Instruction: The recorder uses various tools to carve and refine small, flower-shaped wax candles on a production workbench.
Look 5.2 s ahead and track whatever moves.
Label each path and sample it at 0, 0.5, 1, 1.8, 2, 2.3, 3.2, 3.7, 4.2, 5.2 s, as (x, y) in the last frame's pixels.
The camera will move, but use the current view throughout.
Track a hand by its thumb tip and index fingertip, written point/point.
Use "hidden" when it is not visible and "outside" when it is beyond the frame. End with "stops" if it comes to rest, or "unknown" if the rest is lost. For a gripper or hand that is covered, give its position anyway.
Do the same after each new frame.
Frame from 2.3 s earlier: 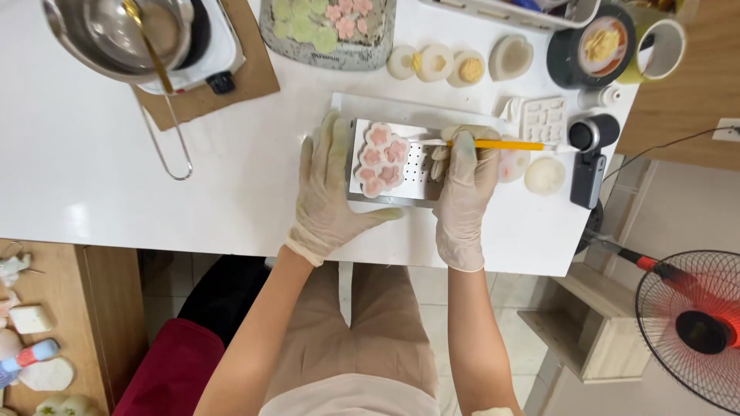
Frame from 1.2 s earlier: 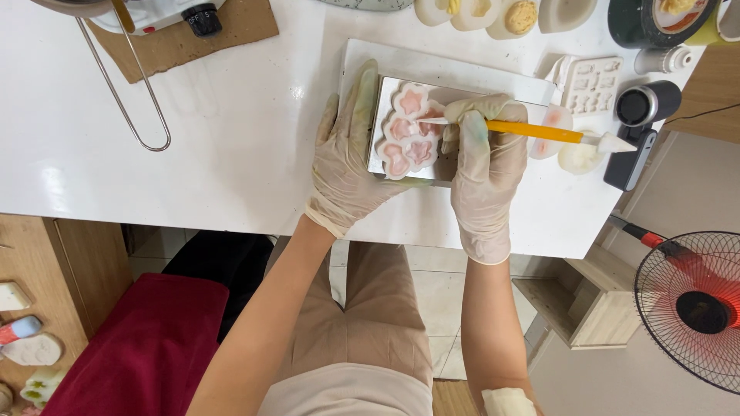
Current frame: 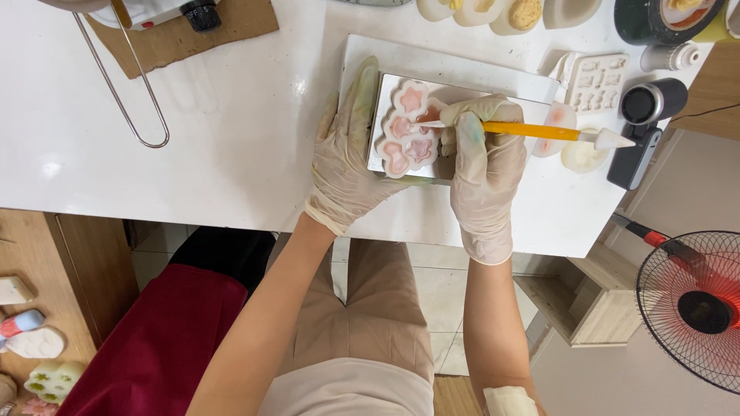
yellow sculpting tool with white tips: (520, 129) (520, 128) (522, 128) (544, 110) (543, 101) (528, 107) outside outside (487, 38) (520, 130)
steel melting pot with wire handle: (75, 2) (75, 2) (75, 2) (75, 2) (75, 2) (75, 2) (75, 2) outside outside outside
left hand: (425, 173)/(369, 80) (429, 175)/(370, 79) (425, 167)/(369, 79) (426, 177)/(368, 80) (426, 191)/(365, 75) (416, 198)/(388, 76) (152, 151)/(83, 120) (113, 66)/(151, 57) (162, 142)/(86, 100) (416, 198)/(391, 80)
right hand: (468, 119)/(466, 123) (468, 118)/(465, 119) (469, 120)/(465, 126) (497, 105)/(492, 111) (512, 96)/(503, 102) (504, 102)/(488, 110) outside outside (456, 22)/outside (486, 126)/(477, 122)

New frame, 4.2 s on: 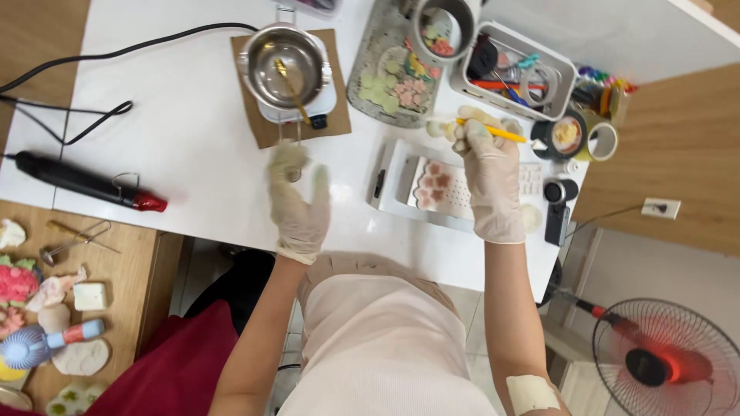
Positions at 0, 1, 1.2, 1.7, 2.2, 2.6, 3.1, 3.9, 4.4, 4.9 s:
yellow sculpting tool with white tips: (486, 128) (502, 177) (495, 170) (490, 171) (491, 171) (494, 171) (493, 169) (380, 115) (350, 118) (358, 127)
left hand: (328, 173)/(300, 152) (445, 223)/(433, 152) (447, 223)/(431, 153) (444, 220)/(426, 152) (445, 219)/(428, 151) (447, 219)/(429, 151) (447, 220)/(429, 152) (392, 206)/(383, 183) (277, 137)/(305, 141) (278, 137)/(304, 141)
right hand: (473, 122)/(464, 114) (484, 175)/(479, 174) (479, 169)/(473, 167) (473, 171)/(466, 169) (475, 172)/(467, 170) (476, 172)/(467, 172) (480, 169)/(474, 167) (389, 107)/(370, 104) (336, 113)/(331, 96) (343, 125)/(338, 104)

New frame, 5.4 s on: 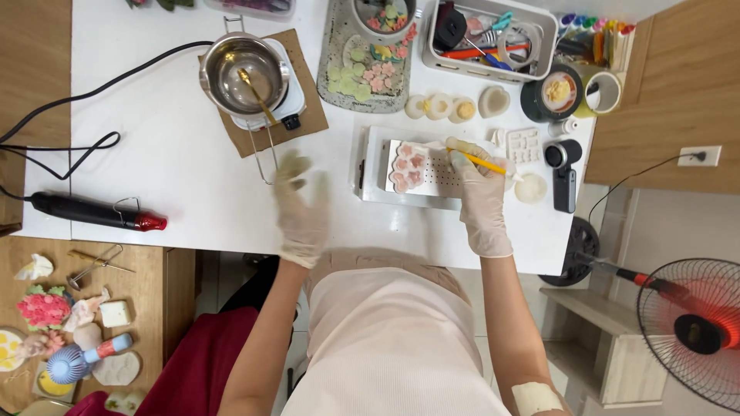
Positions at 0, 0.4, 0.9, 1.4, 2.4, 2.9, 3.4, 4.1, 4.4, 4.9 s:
yellow sculpting tool with white tips: (476, 161) (486, 173) (486, 194) (491, 162) (477, 171) (473, 171) stops
white silicone mold with pink wax flowers: (408, 168) (408, 168) (408, 171) (405, 167) (421, 156) stops
left hand: (325, 179)/(294, 150) (421, 208)/(408, 127) (411, 205)/(406, 134) (420, 190)/(385, 133) (421, 185)/(407, 147) stops
right hand: (452, 154)/(448, 143) (478, 163)/(462, 159) (476, 176)/(459, 175) (481, 150)/(461, 143) (462, 162)/(456, 163) (456, 161)/(450, 161) stops

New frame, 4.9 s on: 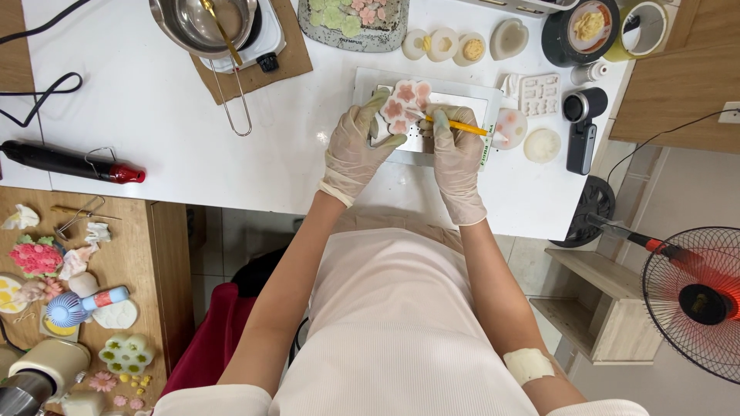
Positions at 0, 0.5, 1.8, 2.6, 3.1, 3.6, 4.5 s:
yellow sculpting tool with white tips: (457, 125) (457, 125) (459, 126) (472, 121) (392, 77) (247, 29) (255, 65)
white silicone mold with pink wax flowers: (406, 106) (406, 106) (406, 103) (403, 101) (394, 97) stops
steel melting pot with wire handle: (201, 14) (201, 14) (201, 14) (201, 14) (201, 14) outside outside
left hand: (401, 140)/(384, 91) (402, 139)/(383, 91) (403, 137)/(384, 88) (400, 138)/(372, 89) (219, 90)/(181, 81) (196, 72)/(239, 73) (199, 71)/(235, 72)
right hand: (438, 116)/(434, 113) (437, 116)/(434, 115) (438, 116)/(435, 115) (459, 103)/(442, 105) (403, 61)/(383, 59) (249, 24)/(246, 18) (238, 60)/(235, 41)

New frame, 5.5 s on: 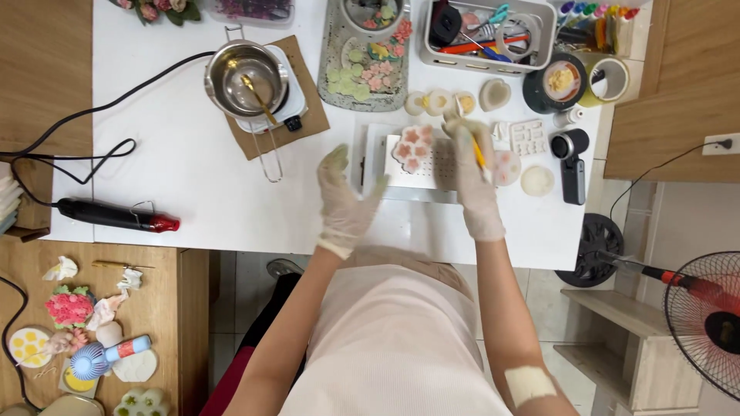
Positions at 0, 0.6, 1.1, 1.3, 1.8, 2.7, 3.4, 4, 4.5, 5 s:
yellow sculpting tool with white tips: (475, 147) (480, 180) (499, 192) (498, 163) (478, 158) stops
white silicone mold with pink wax flowers: (413, 149) (421, 165) (408, 169) (410, 167) stops
left hand: (381, 181)/(339, 147) (413, 184)/(369, 152) (405, 171)/(381, 149) (438, 195)/(396, 152) (436, 189)/(396, 143) stops
right hand: (465, 135)/(454, 129) (465, 168)/(461, 158) (482, 181)/(480, 161) (477, 155)/(471, 143) (457, 151)/(449, 146) stops

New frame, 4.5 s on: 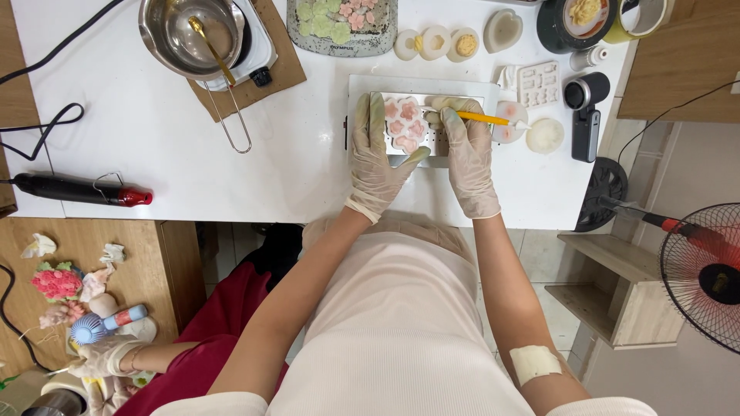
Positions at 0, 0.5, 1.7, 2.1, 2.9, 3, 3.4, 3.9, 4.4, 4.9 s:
left hand: (427, 151)/(374, 99) (427, 152)/(375, 99) (425, 153)/(374, 100) (426, 152)/(374, 100) (427, 154)/(374, 100) (426, 160)/(372, 101) (413, 157)/(375, 85) (420, 154)/(378, 89) stops

